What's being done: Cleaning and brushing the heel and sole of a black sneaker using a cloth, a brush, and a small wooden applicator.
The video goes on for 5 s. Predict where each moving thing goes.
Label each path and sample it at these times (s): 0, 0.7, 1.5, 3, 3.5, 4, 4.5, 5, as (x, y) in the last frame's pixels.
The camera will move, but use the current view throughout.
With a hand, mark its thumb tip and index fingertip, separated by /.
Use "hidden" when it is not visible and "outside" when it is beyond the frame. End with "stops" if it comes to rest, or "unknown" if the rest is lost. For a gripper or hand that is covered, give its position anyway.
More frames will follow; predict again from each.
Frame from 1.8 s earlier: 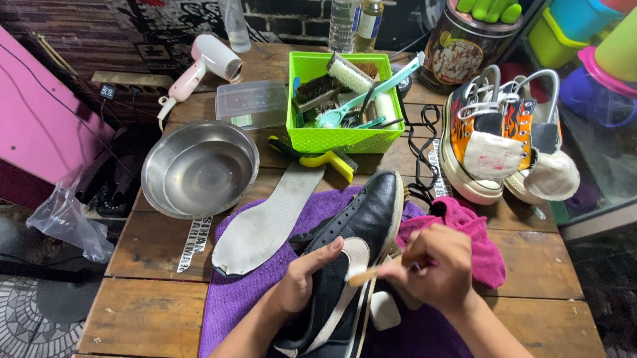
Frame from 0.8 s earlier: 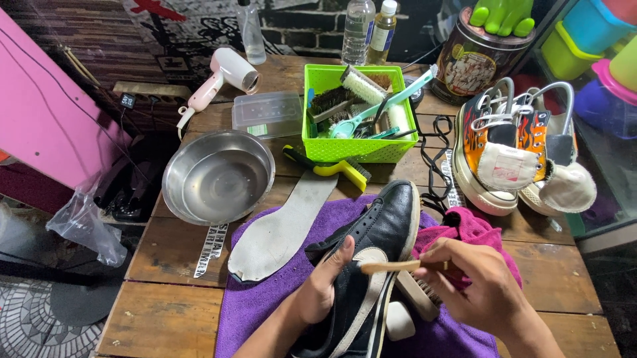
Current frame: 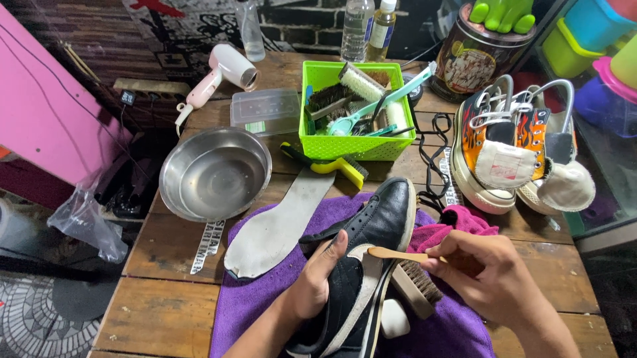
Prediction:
black sneaker with white swoosh: (360, 271) (360, 272) (361, 273) (344, 255) (345, 251) (344, 253) (346, 256) (348, 261)
small wooden toothbrush: (410, 257) (406, 254) (396, 258) (391, 250) (390, 246) (388, 244) (388, 249) (389, 244)
left hand: (343, 229)/(377, 232) (343, 229)/(382, 229) (343, 230)/(381, 231) (324, 252)/(315, 213) (313, 217)/(336, 208) (319, 210)/(354, 209) (315, 209)/(347, 212) (331, 214)/(365, 210)
right hand: (425, 265)/(437, 268) (413, 266)/(425, 271) (406, 269)/(422, 275) (402, 261)/(403, 255) (402, 256)/(405, 251) (399, 254)/(405, 252) (398, 259)/(404, 262) (405, 257)/(408, 259)

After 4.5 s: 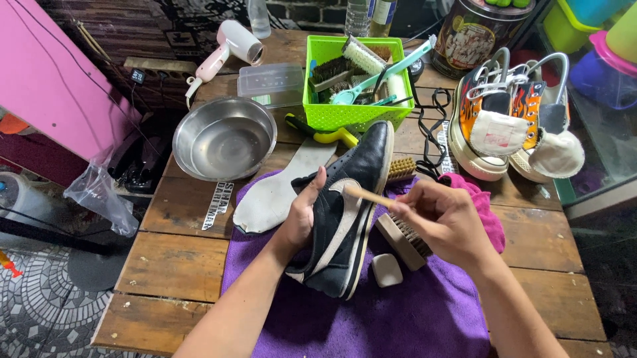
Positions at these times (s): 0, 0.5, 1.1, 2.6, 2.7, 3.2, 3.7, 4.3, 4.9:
small wooden toothbrush: (382, 201) (383, 196) (380, 195) (383, 210) (375, 231) (355, 251) (365, 239) (377, 225) (380, 216)
left hand: (316, 168)/(346, 171) (331, 168)/(363, 166) (331, 171)/(358, 170) (324, 173)/(355, 171) (324, 167)/(360, 174) (323, 187)/(332, 165) (325, 167)/(360, 166) stops
right hand: (391, 209)/(397, 213) (398, 207)/(401, 210) (390, 207)/(394, 211) (393, 217)/(395, 216) (382, 235)/(393, 237) (363, 248)/(375, 248) (374, 234)/(389, 234) (385, 223)/(397, 224) (390, 219)/(400, 224)

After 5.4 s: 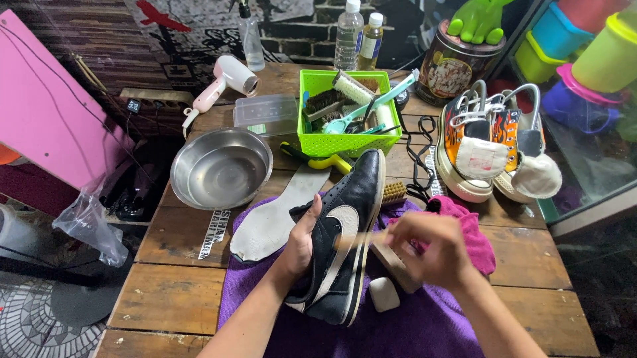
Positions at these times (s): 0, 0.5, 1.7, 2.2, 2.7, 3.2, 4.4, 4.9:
small wooden toothbrush: (372, 238) (375, 236) (376, 222) (379, 219) (381, 217) (383, 220) (376, 224) (367, 222)
left hand: (316, 197)/(345, 194) (323, 200)/(353, 194) (319, 201)/(343, 196) (311, 212)/(334, 202) (307, 230)/(323, 203) (319, 216)/(331, 194) (319, 227)/(320, 200) (327, 234)/(319, 199)
right hand: (383, 237)/(393, 247) (382, 238)/(388, 240) (384, 228)/(388, 232) (387, 224)/(390, 224) (389, 224)/(395, 229) (392, 227)/(409, 234) (384, 231)/(405, 240) (376, 231)/(390, 237)

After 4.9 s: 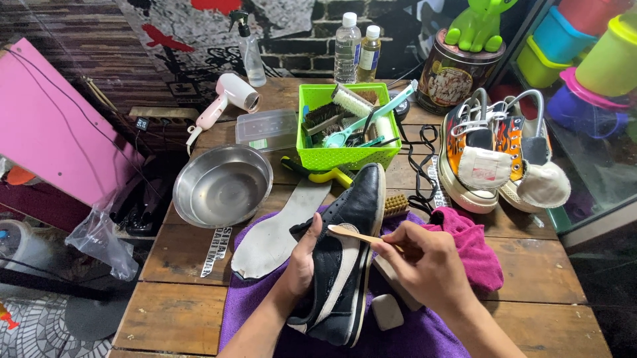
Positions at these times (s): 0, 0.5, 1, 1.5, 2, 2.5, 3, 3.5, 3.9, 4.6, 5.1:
small wooden toothbrush: (365, 238) (369, 237) (376, 241) (377, 242) (375, 239) (373, 238) (384, 241) (377, 235) (382, 240) (370, 244) (379, 235)
left hand: (327, 249)/(319, 214) (327, 249)/(318, 213) (319, 213)/(360, 211) (317, 241)/(327, 219) (320, 225)/(337, 214) (319, 226)/(342, 216) (318, 243)/(321, 218) (316, 232)/(327, 212) (327, 247)/(321, 216) (321, 239)/(329, 217) (325, 245)/(323, 216)
right hand: (374, 247)/(389, 252) (378, 248)/(392, 250) (387, 252)/(395, 257) (386, 251)/(396, 257) (385, 250)/(397, 256) (381, 248)/(394, 256) (392, 249)/(405, 258) (387, 241)/(398, 253) (389, 250)/(398, 257) (381, 253)/(395, 259) (390, 243)/(404, 251)

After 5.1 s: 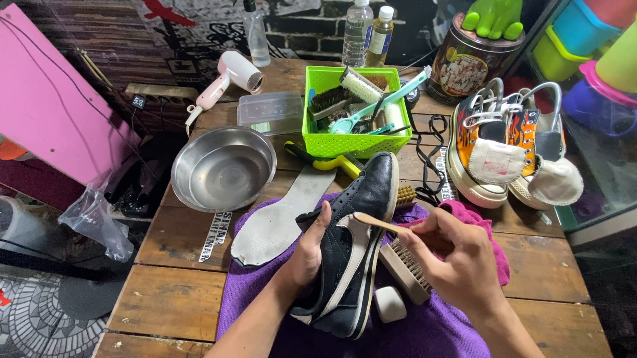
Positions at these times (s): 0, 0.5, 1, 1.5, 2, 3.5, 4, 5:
small wooden toothbrush: (390, 227) (383, 225) (386, 234) (390, 224) (384, 225) (320, 160) (256, 180) (270, 174)
left hand: (329, 235)/(329, 205) (325, 221)/(331, 197) (325, 205)/(351, 200) (331, 234)/(328, 203) (328, 202)/(367, 204) (318, 193)/(353, 190) (327, 202)/(341, 180) (336, 209)/(342, 174)
right hand: (401, 236)/(415, 245) (394, 237)/(408, 245) (396, 245)/(408, 253) (401, 234)/(414, 243) (396, 234)/(409, 244) (339, 178)/(335, 167) (265, 185)/(271, 182) (300, 186)/(288, 174)

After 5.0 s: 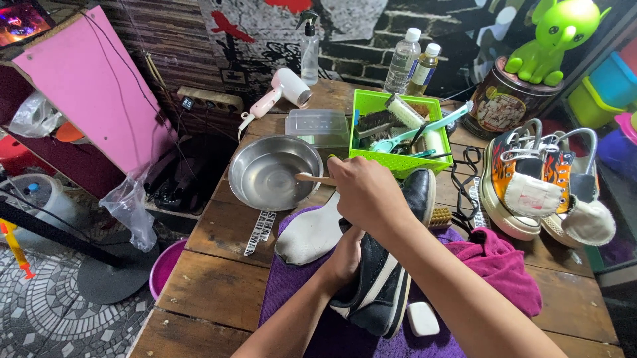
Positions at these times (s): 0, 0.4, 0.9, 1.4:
small wooden toothbrush: (326, 181) (333, 178) (334, 178) (342, 202)
left hand: (385, 221)/(390, 190) (378, 229)/(385, 198) (377, 225)/(381, 198) (371, 223)/(378, 212)
right hand: (353, 196)/(343, 183) (371, 195)/(349, 187) (369, 195)/(346, 184) (356, 206)/(356, 202)

